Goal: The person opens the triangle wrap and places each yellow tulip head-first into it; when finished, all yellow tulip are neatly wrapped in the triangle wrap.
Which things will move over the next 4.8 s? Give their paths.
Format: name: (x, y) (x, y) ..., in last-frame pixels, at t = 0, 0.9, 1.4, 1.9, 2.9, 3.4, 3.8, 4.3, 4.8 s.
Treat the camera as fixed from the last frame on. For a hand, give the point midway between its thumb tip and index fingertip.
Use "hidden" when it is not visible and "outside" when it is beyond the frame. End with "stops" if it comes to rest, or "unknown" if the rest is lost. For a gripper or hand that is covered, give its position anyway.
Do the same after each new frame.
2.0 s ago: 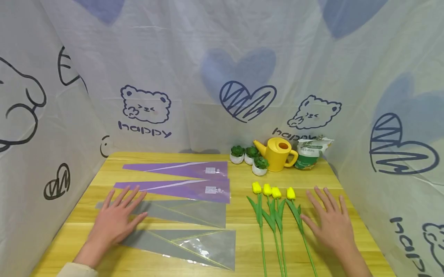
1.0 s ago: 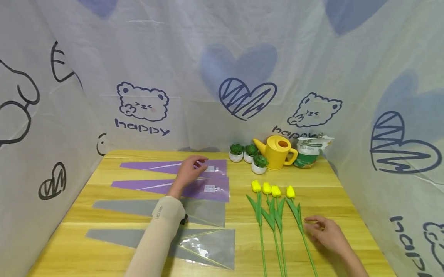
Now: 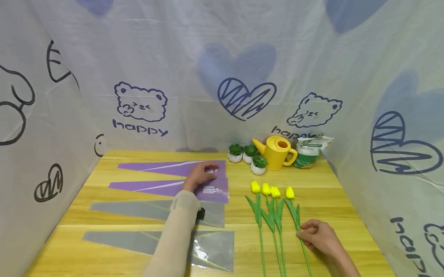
yellow tulip with green stem: (297, 219) (297, 219) (297, 219) (297, 219) (297, 219) (297, 219) (297, 219) (297, 219) (309, 204)
right hand: (293, 227) (293, 229) (293, 229) (293, 229) (293, 229) (294, 229) (294, 228) (294, 229) (302, 212)

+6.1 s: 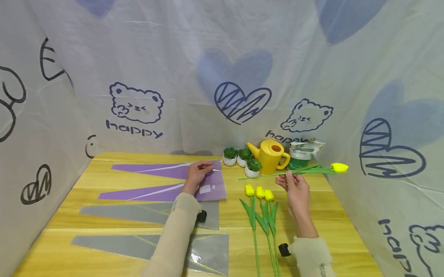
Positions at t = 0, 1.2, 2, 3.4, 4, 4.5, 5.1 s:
yellow tulip with green stem: (306, 171) (268, 167) (246, 168) (237, 171) (237, 179) stops
right hand: (280, 171) (250, 164) (232, 167) (223, 171) (247, 168) (255, 176) (251, 178)

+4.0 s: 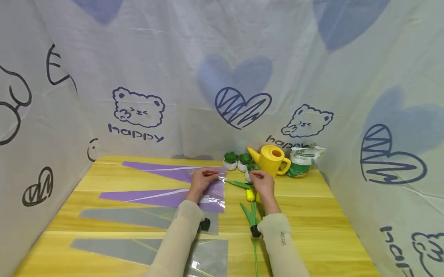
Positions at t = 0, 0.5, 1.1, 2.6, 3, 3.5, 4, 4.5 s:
yellow tulip with green stem: (237, 183) (237, 182) (238, 183) (230, 175) (228, 175) stops
right hand: (247, 172) (256, 181) (252, 183) (243, 174) (239, 174) (235, 174) stops

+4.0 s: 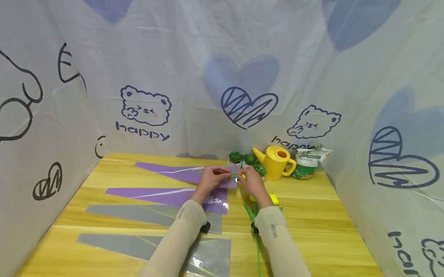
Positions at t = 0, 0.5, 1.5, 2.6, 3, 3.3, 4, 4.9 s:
yellow tulip with green stem: (232, 175) (230, 177) (225, 180) (221, 181) (220, 181) (219, 182) (219, 182) (213, 178)
left hand: (228, 171) (226, 170) (228, 170) (222, 172) (223, 172) (223, 172) (223, 172) (219, 166)

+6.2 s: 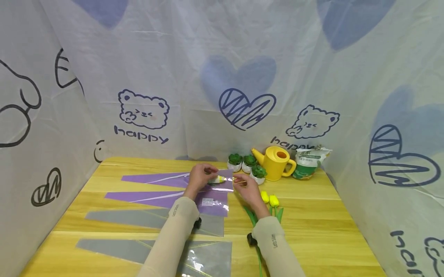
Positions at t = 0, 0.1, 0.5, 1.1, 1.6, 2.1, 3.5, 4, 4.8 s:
yellow tulip with green stem: (212, 181) (211, 181) (212, 180) (199, 178) stops
left hand: (216, 171) (216, 171) (217, 171) (208, 195) stops
right hand: (232, 178) (232, 178) (232, 178) (255, 187) (274, 218) (274, 232) stops

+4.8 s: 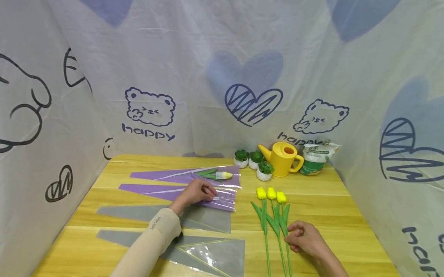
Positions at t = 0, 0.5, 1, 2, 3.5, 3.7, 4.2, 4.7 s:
yellow tulip with green stem: (284, 225) (284, 225) (284, 225) (284, 225) (286, 218) (288, 212) (288, 205) (286, 201)
right hand: (281, 231) (282, 231) (281, 231) (281, 231) (284, 227) (284, 223) (280, 216) (277, 213)

